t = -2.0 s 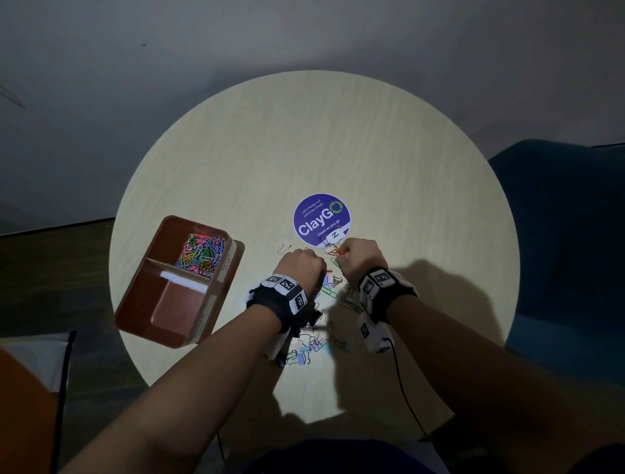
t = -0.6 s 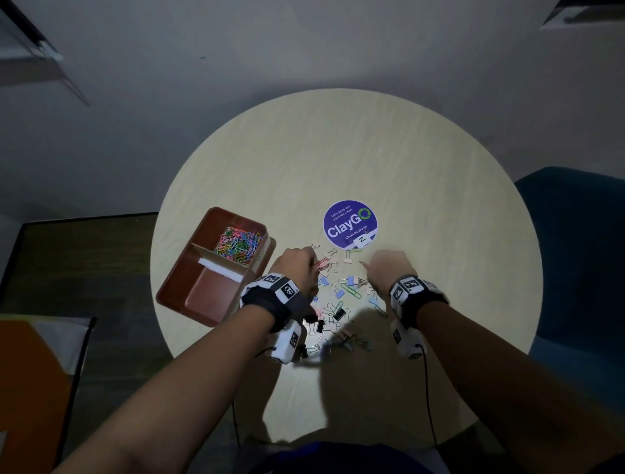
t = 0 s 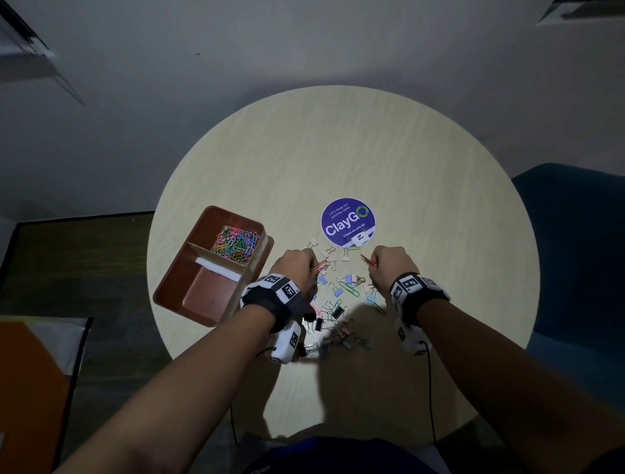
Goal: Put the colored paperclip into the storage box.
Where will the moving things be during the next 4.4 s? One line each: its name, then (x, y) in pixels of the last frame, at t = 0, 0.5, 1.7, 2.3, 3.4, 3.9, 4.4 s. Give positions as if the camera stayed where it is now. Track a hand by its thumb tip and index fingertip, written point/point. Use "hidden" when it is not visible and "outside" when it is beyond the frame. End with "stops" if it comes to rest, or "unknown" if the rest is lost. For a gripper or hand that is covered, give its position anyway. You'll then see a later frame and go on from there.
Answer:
bunch of blue and green paperclips: hidden hidden hidden hidden (376, 304) (381, 286) (382, 279)
left hand: (313, 263)/(312, 263) (311, 266)/(310, 266) (261, 228)/(266, 226) (314, 269)/(313, 262) (338, 309)/(344, 282) (313, 284)/(313, 276) (324, 291)/(324, 286)
right hand: (373, 265)/(377, 263) (374, 263)/(376, 266) (345, 227)/(333, 231) (355, 252)/(352, 244) (382, 309)/(381, 306) (395, 290)/(389, 294) (390, 279)/(387, 284)

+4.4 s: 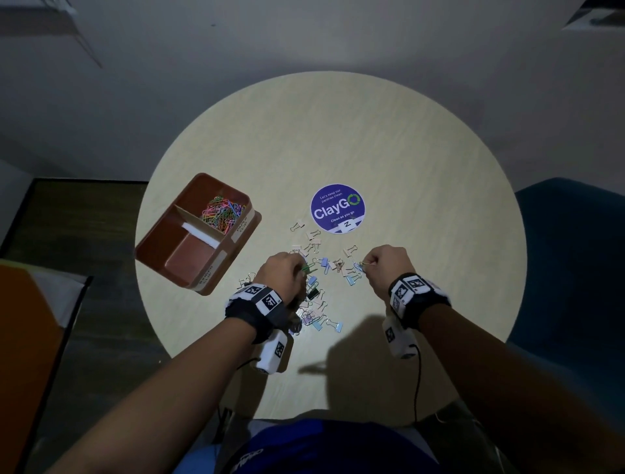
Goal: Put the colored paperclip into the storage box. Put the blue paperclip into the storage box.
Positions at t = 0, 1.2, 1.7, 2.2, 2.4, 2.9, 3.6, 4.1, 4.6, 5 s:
bunch of green paperclips: (305, 268) (319, 281) (315, 280) (311, 280) (311, 279) (310, 276) (309, 271) hidden hidden hidden
bunch of blue and green paperclips: (361, 266) (366, 270) (357, 266) (355, 268) (360, 270) (364, 277) (360, 278) (231, 194) hidden hidden
left hand: (301, 269)/(303, 265) (310, 284)/(308, 283) (314, 296)/(319, 292) (302, 283)/(305, 282) (312, 288)/(310, 288) (306, 292)/(310, 296) (303, 272)/(306, 268) (194, 194)/(208, 185) (230, 212)/(235, 216) (261, 289)/(266, 292)
right hand: (369, 267)/(365, 271) (370, 275)/(370, 277) (366, 268)/(363, 269) (362, 272)/(366, 271) (368, 278)/(372, 277) (366, 282)/(368, 280) (362, 283)/(363, 285) (230, 198)/(234, 196) (324, 241)/(321, 246) (355, 297)/(344, 302)

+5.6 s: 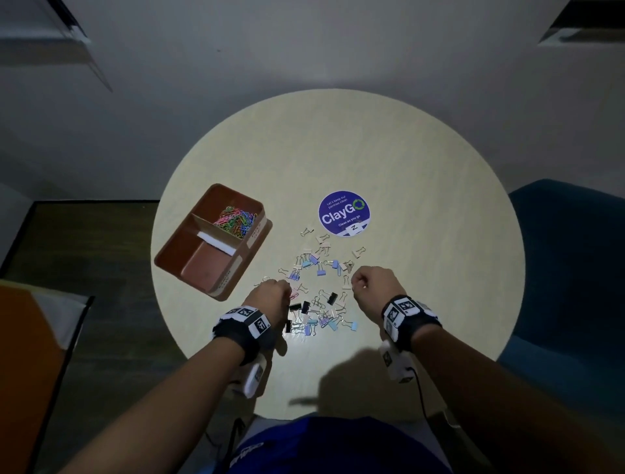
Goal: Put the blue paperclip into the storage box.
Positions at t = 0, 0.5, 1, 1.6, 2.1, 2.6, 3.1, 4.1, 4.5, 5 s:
pink paperclip: (293, 294) (266, 304) (248, 303) (273, 309) (293, 313) hidden hidden hidden (287, 302) (286, 303)
left hand: (285, 301)/(287, 294) (264, 305)/(260, 308) (246, 304)/(245, 303) (296, 324)/(297, 322) (290, 317)/(287, 315) (297, 321)/(296, 321) (291, 317)/(292, 311) (293, 294)/(289, 297) (281, 300)/(282, 301) (280, 302)/(283, 304)
right hand: (362, 283)/(355, 287) (327, 308)/(320, 315) (338, 311)/(333, 315) (331, 316)/(334, 308) (336, 305)/(332, 303) (345, 310)/(339, 306) (359, 322)/(353, 329) (358, 308)/(354, 313) (319, 288)/(317, 293) (311, 290)/(307, 291)

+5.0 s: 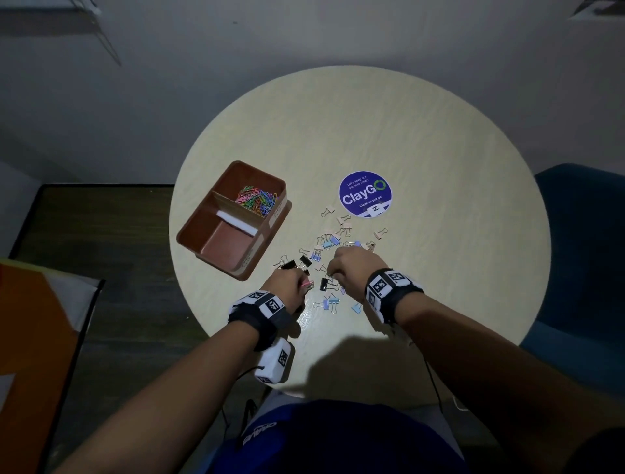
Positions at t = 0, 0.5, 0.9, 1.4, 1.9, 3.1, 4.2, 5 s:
dark paperclip: hidden hidden hidden hidden (392, 271) (391, 270) (393, 271) (276, 186)
left hand: (302, 282)/(304, 284) (298, 281)/(300, 281) (299, 281)/(301, 281) (304, 272)/(307, 269) (352, 263)/(352, 262) (353, 268)/(355, 271) (349, 284)/(351, 263) (235, 186)/(239, 176)
right hand: (334, 269)/(329, 271) (336, 270)/(332, 271) (336, 272)/(335, 274) (343, 279)/(345, 277) (402, 272)/(398, 280) (402, 274)/(397, 278) (401, 274)/(397, 279) (284, 181)/(279, 181)

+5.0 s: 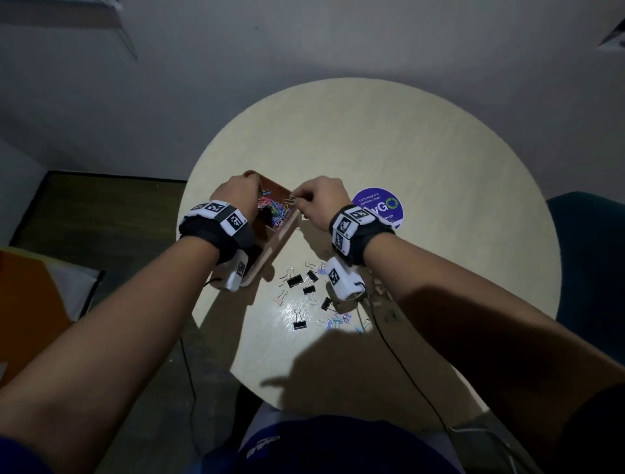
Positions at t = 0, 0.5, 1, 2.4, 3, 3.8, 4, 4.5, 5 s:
light blue binder clip: (336, 321) (336, 321) (336, 321) (336, 321) (335, 310) hidden hidden hidden (284, 251)
light blue binder clip: (361, 329) (361, 329) (361, 329) (361, 329) (361, 329) (361, 330) (363, 329) (366, 327) (316, 278)
left hand: (247, 197)/(252, 187) (248, 204)/(249, 193) (273, 222)/(272, 214) (342, 305)/(337, 304) (340, 330)/(340, 315) (339, 333)/(335, 310) (342, 337)/(337, 315) (343, 321)/(342, 314) (281, 259)/(287, 253)
right hand: (298, 197)/(293, 196) (276, 195)/(271, 188) (332, 221)/(327, 224) (399, 314)/(390, 312) (380, 324)/(376, 327) (371, 330)/(368, 323) (372, 331)/(370, 321) (379, 330)/(379, 329) (324, 285)/(321, 286)

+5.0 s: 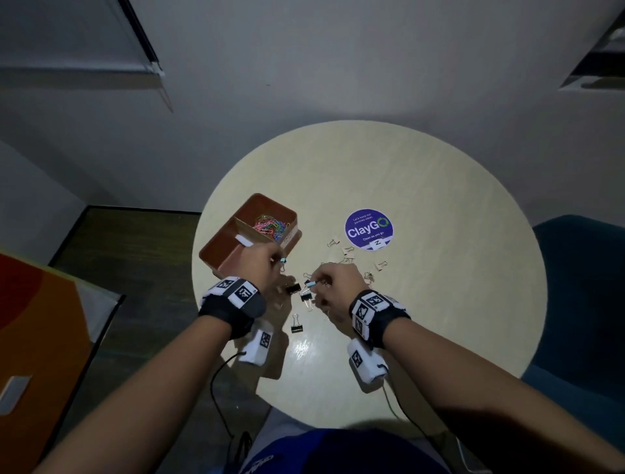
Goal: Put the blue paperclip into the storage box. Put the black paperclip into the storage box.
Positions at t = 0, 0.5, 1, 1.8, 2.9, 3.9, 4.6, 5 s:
light blue binder clip: (283, 260) (240, 243) (244, 250) (249, 260) stops
light blue binder clip: (311, 283) (247, 244) (249, 254) (250, 268) stops
bunch of pastel binder clips: hidden hidden hidden hidden (344, 317) (342, 311) (335, 304) (313, 260)
pale pink binder clip: hidden hidden hidden hidden hidden hidden (295, 309) (285, 270)
left hand: (278, 262)/(284, 257) (223, 239)/(231, 236) (260, 255)/(263, 254) (274, 309)/(280, 294) (282, 314)/(288, 299) (290, 303)/(294, 301) (290, 305)/(295, 300) (288, 274)/(286, 265)
right hand: (316, 286)/(312, 286) (243, 245)/(245, 240) (299, 253)/(296, 257) (301, 322)/(300, 315) (352, 317)/(346, 312) (347, 312)/(348, 313) (336, 309)/(336, 303) (308, 264)/(309, 256)

